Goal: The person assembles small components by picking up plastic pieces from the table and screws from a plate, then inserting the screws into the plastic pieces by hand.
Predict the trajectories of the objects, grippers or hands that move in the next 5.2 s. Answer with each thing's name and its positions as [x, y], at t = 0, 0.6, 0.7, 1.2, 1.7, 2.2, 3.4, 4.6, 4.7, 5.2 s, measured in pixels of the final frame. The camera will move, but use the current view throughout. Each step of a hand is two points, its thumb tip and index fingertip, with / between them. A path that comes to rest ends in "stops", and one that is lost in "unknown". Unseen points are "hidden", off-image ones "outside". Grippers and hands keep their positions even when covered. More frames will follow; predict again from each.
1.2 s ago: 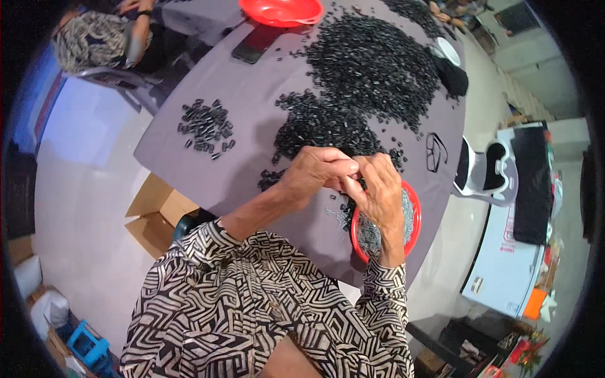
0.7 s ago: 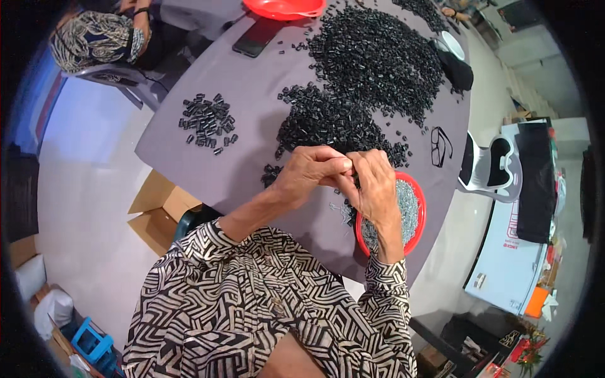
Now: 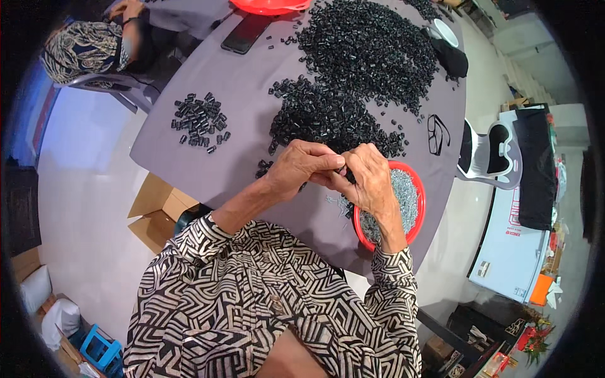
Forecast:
left hand: [340, 158]/[341, 168] [332, 171]/[334, 182] [320, 168]/[322, 175] [205, 125]/[197, 123] [261, 146]/[260, 140] [288, 155]/[289, 154] [290, 153]/[290, 148] [321, 174]/[321, 181] [323, 176]/[325, 183] [305, 160]/[303, 161]
right hand: [335, 174]/[345, 164] [330, 179]/[334, 172] [326, 174]/[324, 159] [317, 170]/[314, 161] [310, 159]/[310, 156] [351, 170]/[350, 166] [347, 199]/[346, 196] [335, 183]/[336, 181] [333, 188]/[336, 183] [341, 177]/[340, 179]

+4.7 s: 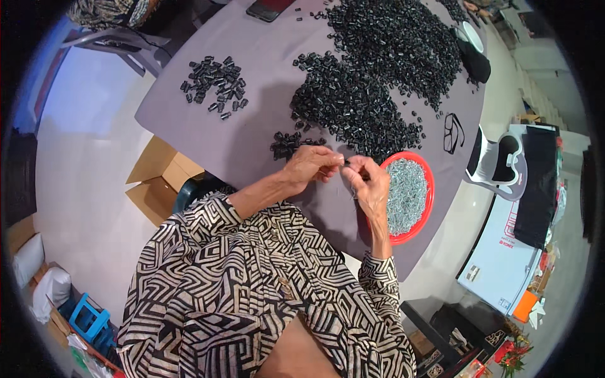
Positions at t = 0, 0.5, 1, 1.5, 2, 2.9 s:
small black plastic piece: [346, 163] [349, 160] [355, 158] [375, 139] [379, 136] hidden
small silver screw: [346, 162] [353, 159] [357, 158] [373, 137] [377, 132] hidden
left hand: [340, 156]/[340, 163] [324, 138]/[321, 138] [310, 126]/[312, 122] [364, 121]/[367, 125] [367, 121]/[371, 121] [372, 138]/[376, 134]
right hand: [349, 169]/[352, 165] [358, 160]/[357, 162] [361, 158]/[359, 159] [381, 141]/[382, 141] [385, 136]/[386, 136] [384, 134]/[387, 138]

